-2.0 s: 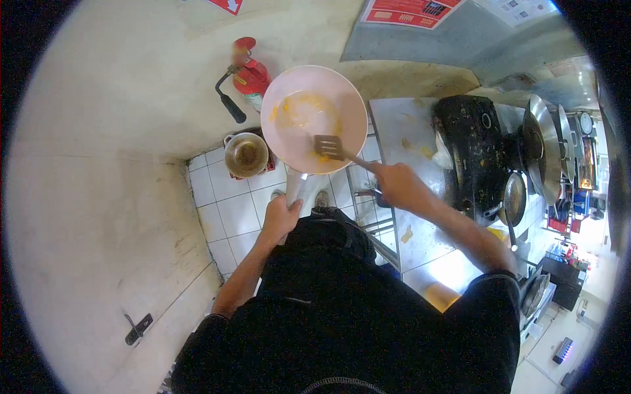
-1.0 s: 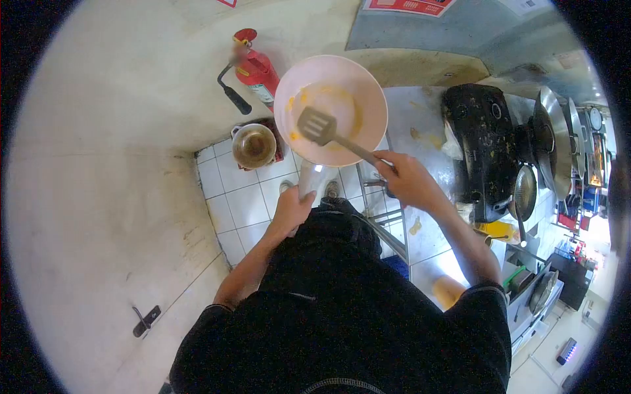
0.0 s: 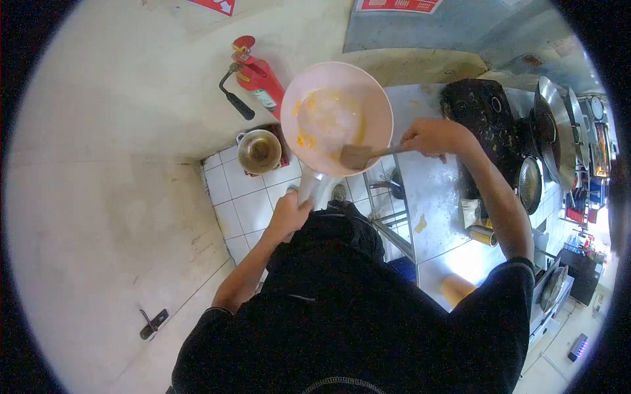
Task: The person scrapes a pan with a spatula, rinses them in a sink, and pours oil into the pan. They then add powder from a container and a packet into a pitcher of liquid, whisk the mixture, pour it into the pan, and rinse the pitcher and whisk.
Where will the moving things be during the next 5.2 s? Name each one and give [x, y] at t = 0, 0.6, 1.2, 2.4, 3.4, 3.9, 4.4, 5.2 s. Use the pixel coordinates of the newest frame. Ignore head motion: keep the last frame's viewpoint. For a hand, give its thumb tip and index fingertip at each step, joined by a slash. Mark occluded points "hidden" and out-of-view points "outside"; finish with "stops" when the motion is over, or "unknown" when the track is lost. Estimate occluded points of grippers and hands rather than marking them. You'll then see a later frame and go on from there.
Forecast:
pink frying pan: [336, 119] [343, 129] [266, 185] [223, 386] outside [236, 388] [236, 384] [201, 376]
grey slotted spatula: [375, 154] [355, 123] [270, 181] [219, 393] outside [244, 393] [243, 389] [211, 378]
round steel bowl: hidden hidden hidden hidden [211, 350] [215, 328] [204, 335] hidden
left hand: [312, 200]/[303, 202] [329, 213]/[321, 218] [301, 264]/[303, 268] [255, 387]/[263, 386] outside outside outside [229, 383]/[234, 384]
right hand: [411, 148]/[411, 150] [383, 141]/[381, 133] [332, 177]/[319, 165] [218, 388]/[213, 384] [220, 352]/[224, 348] [219, 329]/[223, 324] [208, 336]/[211, 333] [185, 368]/[181, 362]

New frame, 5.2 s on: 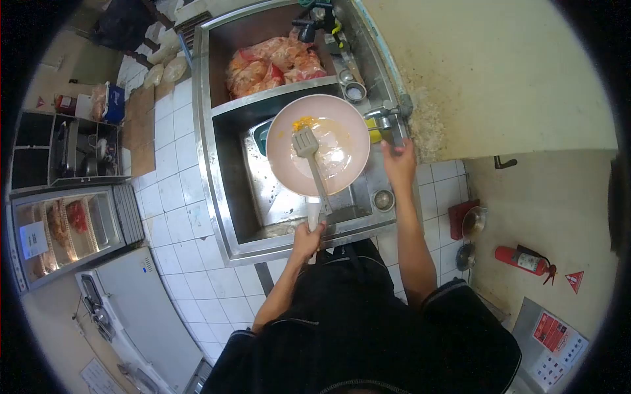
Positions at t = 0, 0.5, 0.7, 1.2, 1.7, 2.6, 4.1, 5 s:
pink frying pan: [318, 146] [337, 141] [337, 141] [346, 139] [346, 141] [345, 151] [339, 123] [322, 125]
grey slotted spatula: [314, 168] [335, 164] [336, 165] [344, 163] [341, 165] [368, 153] [349, 161] [334, 158]
left hand: [324, 222]/[320, 231] [345, 215]/[342, 223] [346, 214]/[343, 222] [352, 214]/[348, 221] [352, 213]/[350, 220] [355, 220]/[353, 228] [378, 190]/[378, 191] [370, 185]/[372, 187]
right hand: [388, 142]/[401, 140] [374, 130]/[385, 133] [374, 128]/[385, 131] [358, 178]/[369, 172] [346, 183]/[353, 178] [379, 180]/[384, 174] [366, 198]/[372, 187] [354, 191]/[357, 183]

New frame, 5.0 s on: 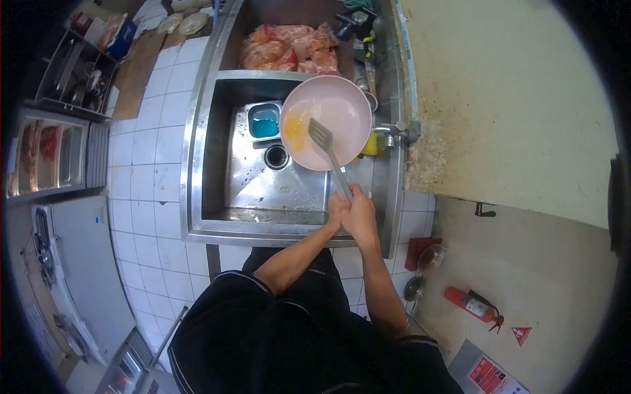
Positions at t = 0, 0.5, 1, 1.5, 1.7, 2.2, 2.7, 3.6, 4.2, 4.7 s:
pink frying pan: [326, 123] [313, 146] [316, 154] [336, 132] [344, 131] [347, 135] [346, 137] [340, 130] [340, 122] [341, 122]
grey slotted spatula: [333, 160] [324, 165] [315, 175] [333, 170] [347, 167] [358, 150] [340, 145] [369, 176] [372, 162] [377, 174]
left hand: [354, 196]/[355, 199] [336, 200]/[336, 207] [331, 206]/[332, 216] [341, 205]/[339, 214] [343, 205]/[341, 212] [344, 209]/[342, 214] [339, 212]/[334, 214] [329, 205]/[324, 204] [328, 198]/[320, 196] [327, 198]/[320, 196]
right hand: [344, 198]/[348, 191] [336, 201]/[342, 192] [329, 210]/[335, 201] [343, 209]/[351, 200] [353, 207]/[360, 198] [359, 175]/[361, 170] [347, 162]/[348, 159] [382, 195]/[383, 185] [378, 189]/[378, 180] [395, 193]/[393, 189]

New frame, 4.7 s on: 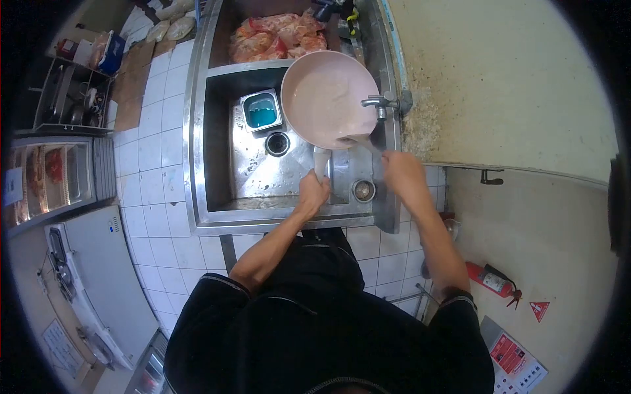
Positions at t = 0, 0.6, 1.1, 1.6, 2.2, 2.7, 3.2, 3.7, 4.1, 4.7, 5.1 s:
pink frying pan: [330, 100] [330, 101] [325, 103] [332, 104] [331, 104] [325, 108] [297, 126] [299, 147] [296, 151] [281, 162] [277, 160]
grey slotted spatula: [369, 146] [370, 145] [352, 125] [355, 84] [411, 82] [386, 104] [372, 119] [350, 135] [335, 144] [320, 160] [336, 183]
left hand: [325, 177]/[318, 176] [330, 177]/[322, 178] [330, 176]/[326, 183] [339, 180]/[333, 181] [339, 181]/[335, 184] [331, 184]/[329, 188] [302, 197]/[302, 202] [301, 207]/[296, 212] [293, 209]/[286, 215] [285, 215]/[278, 223] [280, 226]/[278, 232]
right hand: [388, 163]/[387, 160] [385, 163]/[385, 164] [367, 154]/[374, 154] [370, 125]/[374, 117] [380, 109]/[373, 111] [373, 134]/[373, 137] [358, 171]/[355, 172] [341, 184]/[340, 185] [329, 197]/[329, 198] [316, 217]/[317, 216] [327, 235]/[327, 233]

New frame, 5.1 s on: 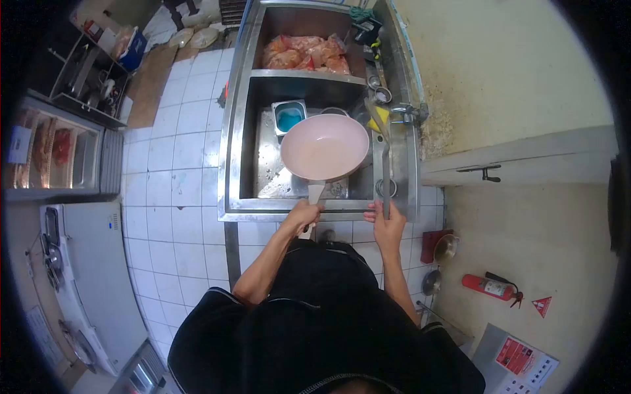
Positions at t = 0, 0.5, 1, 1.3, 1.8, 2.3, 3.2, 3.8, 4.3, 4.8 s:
pink frying pan: [324, 147] [306, 139] [321, 129] [329, 128] [316, 139] [309, 144] [247, 195] [179, 220] [157, 204] [164, 221]
grey slotted spatula: [385, 158] [424, 219] [439, 267] [443, 266] [422, 232] [355, 163] [276, 232] [199, 270] [178, 252] [186, 258]
left hand: [321, 207]/[318, 213] [278, 204]/[271, 199] [281, 212]/[272, 213] [283, 208]/[273, 207] [300, 197]/[291, 200] [301, 210]/[296, 208] [219, 252]/[220, 249] [164, 265]/[169, 262] [150, 250]/[154, 247] [151, 259]/[156, 254]
right hand: [377, 201]/[374, 202] [408, 256]/[402, 255] [421, 294]/[414, 293] [423, 293]/[418, 291] [404, 266]/[398, 266] [350, 209]/[348, 213] [261, 271]/[265, 271] [180, 287]/[196, 292] [166, 267]/[180, 274] [173, 272]/[183, 275]

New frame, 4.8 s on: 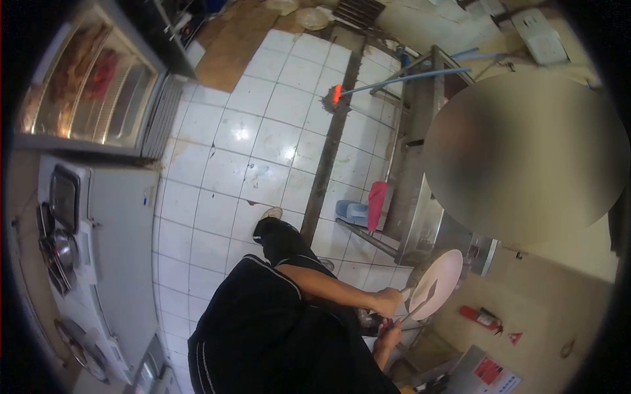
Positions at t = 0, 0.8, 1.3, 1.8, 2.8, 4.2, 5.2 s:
pink frying pan: [435, 285] [427, 350] [453, 349] [459, 358] [484, 370] outside outside
grey slotted spatula: [418, 306] [414, 354] [437, 358] [448, 371] [461, 370] [440, 379] outside
left hand: [387, 313]/[388, 307] [409, 348]/[408, 343] [444, 342]/[443, 338] [460, 347]/[458, 344] [489, 357]/[488, 357] [451, 387]/[451, 386] [451, 388]/[449, 387]
right hand: [402, 319]/[393, 317] [407, 358]/[397, 357] [434, 361]/[428, 356] [448, 367]/[447, 362] [465, 366]/[465, 362] [449, 374]/[447, 373] [422, 388]/[420, 388]

